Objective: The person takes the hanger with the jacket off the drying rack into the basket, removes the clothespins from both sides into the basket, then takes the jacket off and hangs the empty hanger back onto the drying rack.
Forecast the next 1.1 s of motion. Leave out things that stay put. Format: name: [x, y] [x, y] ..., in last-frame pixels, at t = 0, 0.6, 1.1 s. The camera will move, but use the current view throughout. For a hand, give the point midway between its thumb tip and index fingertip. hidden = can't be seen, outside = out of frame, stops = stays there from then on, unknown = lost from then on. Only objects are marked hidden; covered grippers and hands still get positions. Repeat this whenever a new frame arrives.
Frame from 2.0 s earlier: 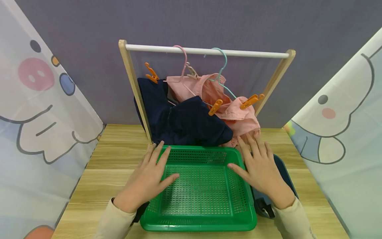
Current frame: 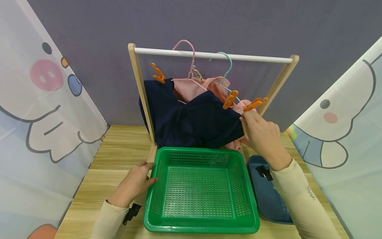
navy blue jacket: [190, 121] [198, 123] [217, 126]
pink clothes hanger: [190, 86] [206, 88] [223, 94]
orange clothespin: [230, 100] [255, 101] [284, 106]
orange clothespin: [159, 74] [166, 77] [180, 83]
left hand: [153, 176] [152, 175] [153, 161]
right hand: [245, 118] [275, 118] [302, 123]

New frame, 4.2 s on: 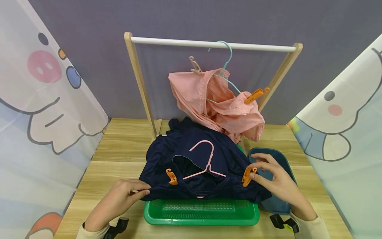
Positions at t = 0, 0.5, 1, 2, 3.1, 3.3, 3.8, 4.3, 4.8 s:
pink clothes hanger: [207, 174] [207, 174] [207, 174] [207, 174] [208, 164] [209, 163] [208, 169] [210, 155] [205, 173]
orange clothespin: [248, 175] [251, 174] [264, 154] [256, 160] stops
orange clothespin: [172, 177] [172, 177] [172, 177] [172, 177] [172, 177] [171, 176] [170, 175] [177, 168] [231, 151]
right hand: [252, 175] [256, 173] [271, 158] [269, 156] [173, 179] [169, 183] [166, 183] [176, 175] [232, 158]

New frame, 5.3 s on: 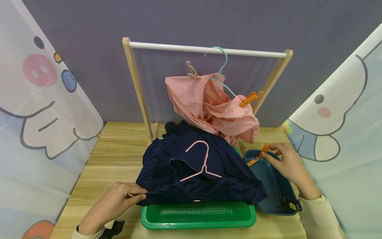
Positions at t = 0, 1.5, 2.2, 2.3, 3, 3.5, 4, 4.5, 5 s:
pink clothes hanger: [202, 175] [203, 175] [202, 170] [200, 172] [197, 167] [185, 162] [176, 156] [172, 155] [171, 153]
orange clothespin: [264, 150] hidden hidden hidden hidden hidden [252, 166] stops
left hand: [143, 200] [143, 200] [162, 191] [167, 190] [173, 176] [159, 171] [148, 168] [145, 166] [144, 164]
right hand: [269, 154] [234, 185] [231, 181] [229, 181] [227, 179] [238, 175] [250, 177] [254, 179] [250, 184]

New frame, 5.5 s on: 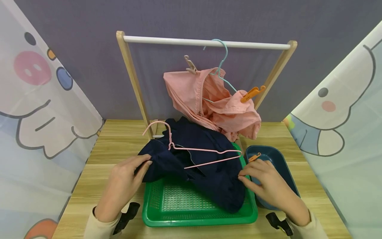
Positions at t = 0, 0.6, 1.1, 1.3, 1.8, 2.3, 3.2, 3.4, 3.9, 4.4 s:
pink clothes hanger: [174, 150] [211, 161] [236, 162] [250, 158] [280, 152] [259, 138] [208, 85] [198, 81] [180, 80] [173, 82]
left hand: [148, 163] [183, 171] [204, 174] [206, 177] [193, 175] [167, 174] [143, 198] stops
right hand: [240, 182] [217, 162] [240, 163] [256, 159] [291, 151] [268, 135] [213, 78] [203, 69] [185, 70] [187, 79]

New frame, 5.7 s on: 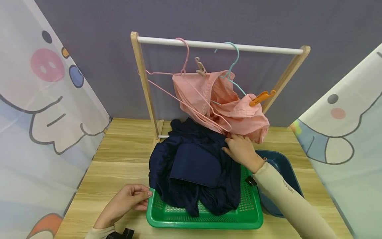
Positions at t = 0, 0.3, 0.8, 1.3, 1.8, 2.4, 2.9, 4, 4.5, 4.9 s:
right hand: [226, 148] [226, 146] [233, 156] [242, 180] [234, 170] [216, 143] [224, 143] [235, 161] [225, 146] [224, 147]

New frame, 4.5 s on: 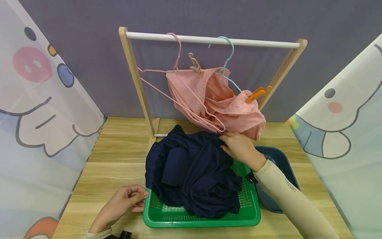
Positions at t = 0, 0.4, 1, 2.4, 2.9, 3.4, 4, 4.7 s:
right hand: [221, 144] [221, 145] [228, 159] [160, 143] [164, 143] [211, 167] [229, 174] [183, 141]

